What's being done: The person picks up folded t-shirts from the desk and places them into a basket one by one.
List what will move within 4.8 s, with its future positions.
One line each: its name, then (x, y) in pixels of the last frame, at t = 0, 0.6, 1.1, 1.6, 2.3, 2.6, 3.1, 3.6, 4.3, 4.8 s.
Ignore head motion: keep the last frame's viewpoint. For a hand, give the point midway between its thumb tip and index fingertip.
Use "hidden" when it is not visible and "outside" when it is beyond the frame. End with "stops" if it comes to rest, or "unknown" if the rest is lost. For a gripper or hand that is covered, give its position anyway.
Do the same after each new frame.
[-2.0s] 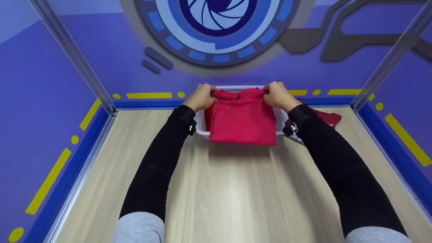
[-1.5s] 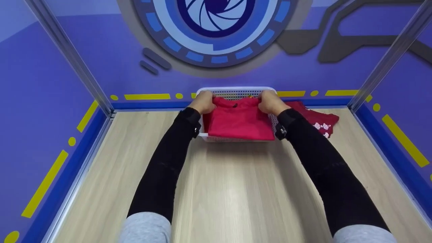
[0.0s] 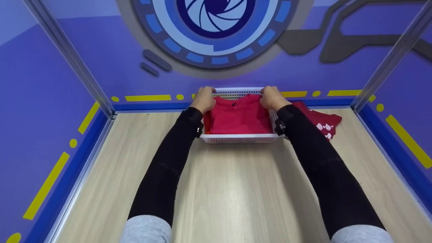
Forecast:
dark red floral-print folded t-shirt: (315, 122) (315, 122) (315, 122) (315, 122) (306, 127) (305, 133) (304, 143) (306, 150) (300, 164) (283, 172)
left hand: (217, 99) (232, 133) (231, 140) (239, 144) (238, 163) (238, 161) (253, 161) (290, 159) (288, 181) (268, 190)
right hand: (264, 100) (258, 132) (257, 137) (278, 121) (308, 142) (311, 149) (312, 160) (312, 163) (309, 178) (292, 186)

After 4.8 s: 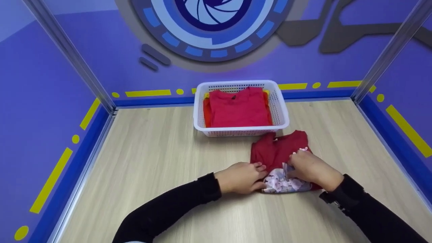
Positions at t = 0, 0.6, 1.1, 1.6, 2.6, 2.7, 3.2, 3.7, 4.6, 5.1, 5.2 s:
dark red floral-print folded t-shirt: (282, 162) (247, 166) (246, 166) (247, 167) (246, 172) (246, 172) (246, 172) (246, 173) (248, 154) (246, 133) (246, 128)
left hand: (268, 182) (230, 181) (233, 161) (233, 162) (225, 158) (225, 158) (226, 154) (226, 157) (228, 142) (224, 120) (224, 115)
right hand: (292, 177) (263, 176) (261, 165) (261, 160) (270, 155) (269, 154) (268, 152) (268, 150) (279, 136) (282, 115) (282, 109)

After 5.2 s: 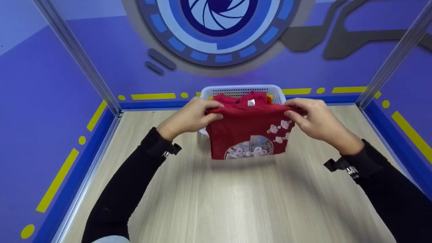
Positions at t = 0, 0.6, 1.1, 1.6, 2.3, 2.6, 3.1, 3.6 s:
dark red floral-print folded t-shirt: (249, 132) (245, 119) (243, 117) (241, 114) (242, 111) stops
left hand: (227, 119) (225, 104) (223, 103) (223, 102) (221, 97) (219, 95) (223, 108) (226, 134)
right hand: (285, 114) (277, 99) (269, 98) (266, 101) (266, 96) (266, 96) (268, 105) (258, 130)

